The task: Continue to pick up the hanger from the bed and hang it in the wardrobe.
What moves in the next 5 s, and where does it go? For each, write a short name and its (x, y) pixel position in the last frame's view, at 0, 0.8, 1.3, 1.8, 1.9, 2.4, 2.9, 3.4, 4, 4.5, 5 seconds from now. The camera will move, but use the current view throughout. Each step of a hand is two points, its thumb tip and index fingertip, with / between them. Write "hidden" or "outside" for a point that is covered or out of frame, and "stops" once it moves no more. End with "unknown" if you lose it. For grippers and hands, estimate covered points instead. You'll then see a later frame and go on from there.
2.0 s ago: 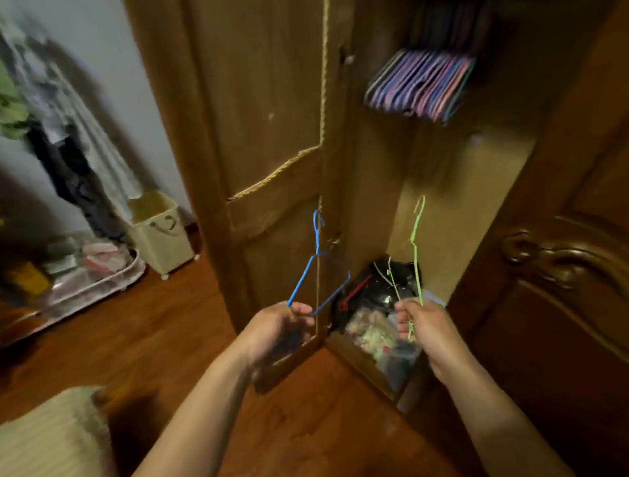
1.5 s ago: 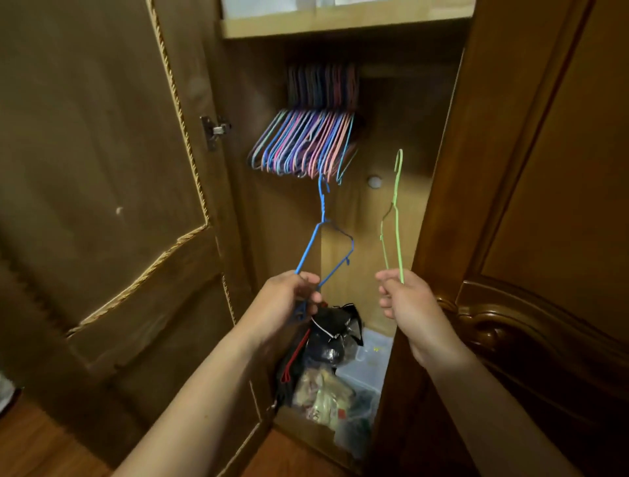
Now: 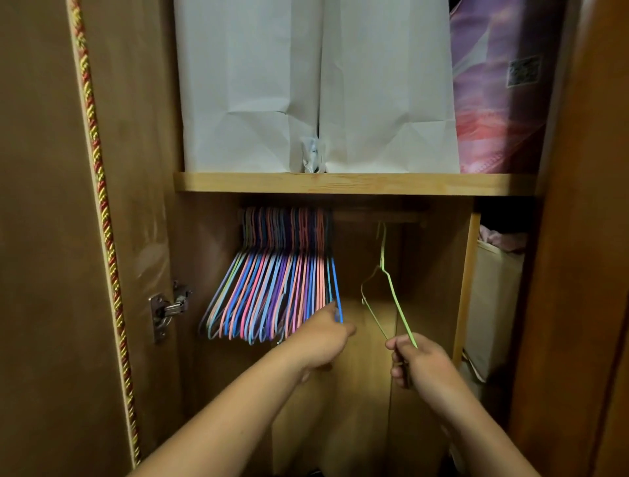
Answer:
blue wire hanger: (335, 285) (325, 293) (325, 293) hidden hidden hidden hidden hidden hidden hidden hidden
light green wire hanger: (385, 293) (328, 280) (341, 303) hidden hidden hidden hidden hidden hidden hidden hidden
left hand: (353, 320)/(337, 298) (267, 323)/(266, 310) (224, 390)/(231, 376) unknown
right hand: (400, 343)/(384, 349) (322, 293)/(327, 302) (262, 344)/(254, 340) unknown

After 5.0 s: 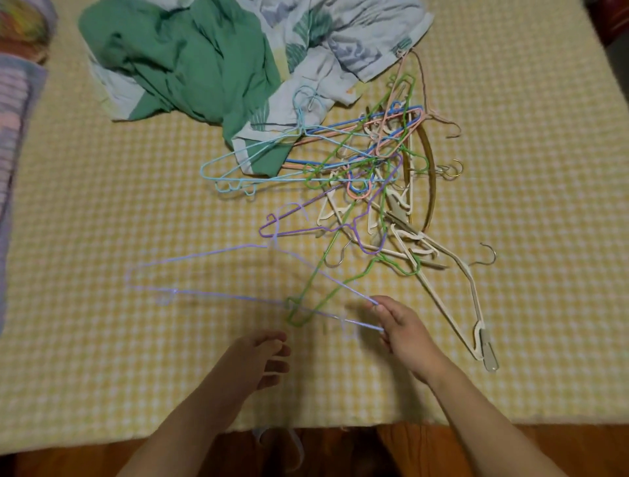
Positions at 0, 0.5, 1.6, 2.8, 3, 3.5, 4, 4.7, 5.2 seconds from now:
lavender wire hanger: (265, 277) (159, 231) (71, 256) outside hidden hidden hidden hidden hidden
light turquoise wire hanger: (293, 160) (293, 160) (310, 217) outside outside hidden hidden hidden hidden
left hand: (277, 345)/(288, 341) (220, 293)/(216, 288) (123, 339)/(116, 321) outside/(461, 468) outside unknown
right hand: (375, 305)/(360, 306) (246, 342)/(231, 305) (271, 248)/(261, 245) outside outside unknown

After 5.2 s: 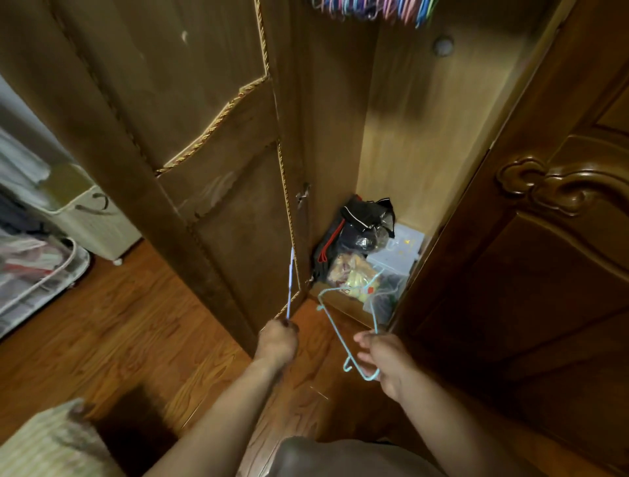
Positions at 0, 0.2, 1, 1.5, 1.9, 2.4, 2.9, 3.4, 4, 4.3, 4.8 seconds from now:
lavender wire hanger: (291, 287) (297, 278) outside outside outside outside hidden hidden hidden hidden hidden
light turquoise wire hanger: (353, 317) (396, 290) outside outside outside outside hidden hidden hidden hidden hidden
left hand: (294, 323)/(296, 335) (298, 304)/(304, 312) (447, 10)/outside outside outside outside outside (203, 202)/(216, 196) unknown
right hand: (363, 340)/(353, 338) (389, 314)/(376, 310) (495, 24)/(489, 6) outside outside outside outside (225, 180)/(217, 190) outside outside outside

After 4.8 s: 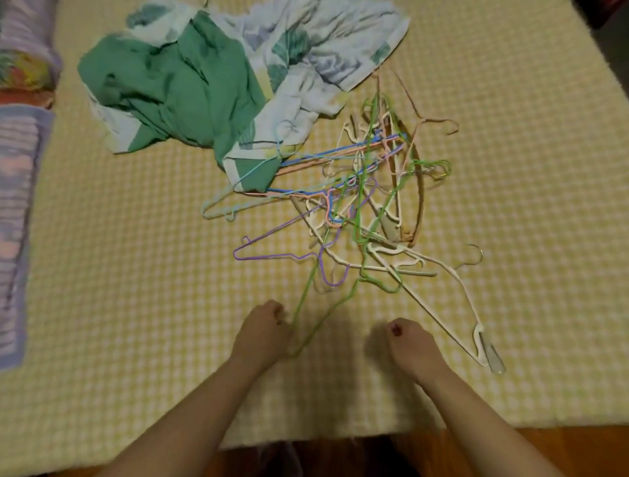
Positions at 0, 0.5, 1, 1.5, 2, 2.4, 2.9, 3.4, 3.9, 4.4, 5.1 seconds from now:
purple hanger: (303, 234) (313, 257) (286, 303) (237, 321) (229, 319) (255, 346) (271, 370) (282, 376) (307, 368) (333, 298) hidden
bright green hanger: (334, 270) (334, 270) (334, 270) (304, 331) (344, 337) (363, 369) (355, 371) (364, 388) (398, 403) outside hidden
left hand: (282, 322)/(285, 315) (272, 285)/(266, 291) (222, 359)/(238, 359) (169, 375)/(189, 371) (161, 413)/(187, 381) (186, 420)/(212, 406) (214, 441)/(243, 433) (205, 454)/(231, 443) (247, 440)/(274, 430) (317, 364)/(331, 363) unknown
right hand: (385, 327)/(382, 340) (391, 344)/(382, 351) (364, 361)/(354, 369) (286, 371)/(290, 373) (332, 450)/(340, 423) outside/(369, 441) (325, 464)/(340, 433) outside/(358, 475) outside outside unknown

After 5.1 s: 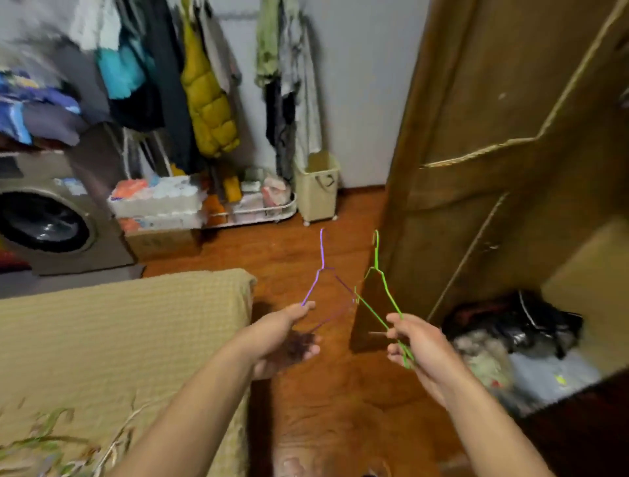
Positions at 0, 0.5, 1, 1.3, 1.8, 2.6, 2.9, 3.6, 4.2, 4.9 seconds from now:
purple hanger: (324, 290) outside outside outside outside hidden hidden hidden hidden hidden
bright green hanger: (378, 298) outside outside outside outside outside outside outside hidden hidden
left hand: (310, 306)/(318, 305) outside outside outside outside outside outside (524, 154)/(529, 158) outside outside
right hand: (395, 320)/(385, 319) outside outside outside outside outside outside (553, 155)/(541, 157) (244, 414)/(247, 424) outside

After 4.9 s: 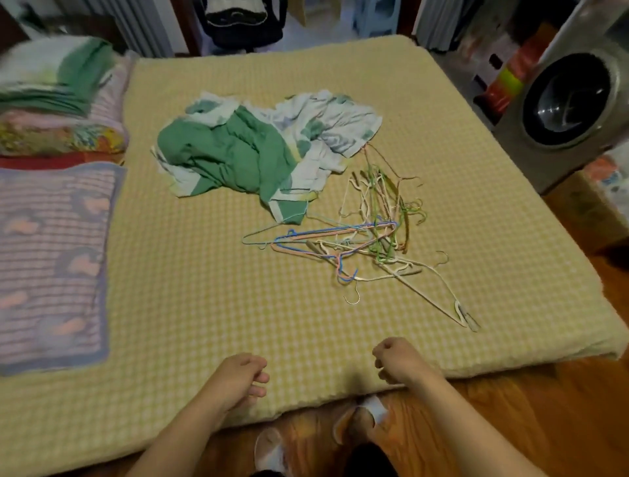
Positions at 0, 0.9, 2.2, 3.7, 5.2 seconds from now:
pink wire hanger: (336, 246) (344, 244) (243, 285) (321, 231) hidden
blue wire hanger: (336, 239) (336, 239) (336, 239) (355, 263) hidden
left hand: (261, 362)/(268, 368) (290, 327)/(297, 327) (232, 346)/(218, 341) (303, 326)/(293, 315) unknown
right hand: (379, 350)/(376, 362) (361, 266)/(355, 262) (352, 299)/(348, 299) (416, 260)/(404, 265) unknown

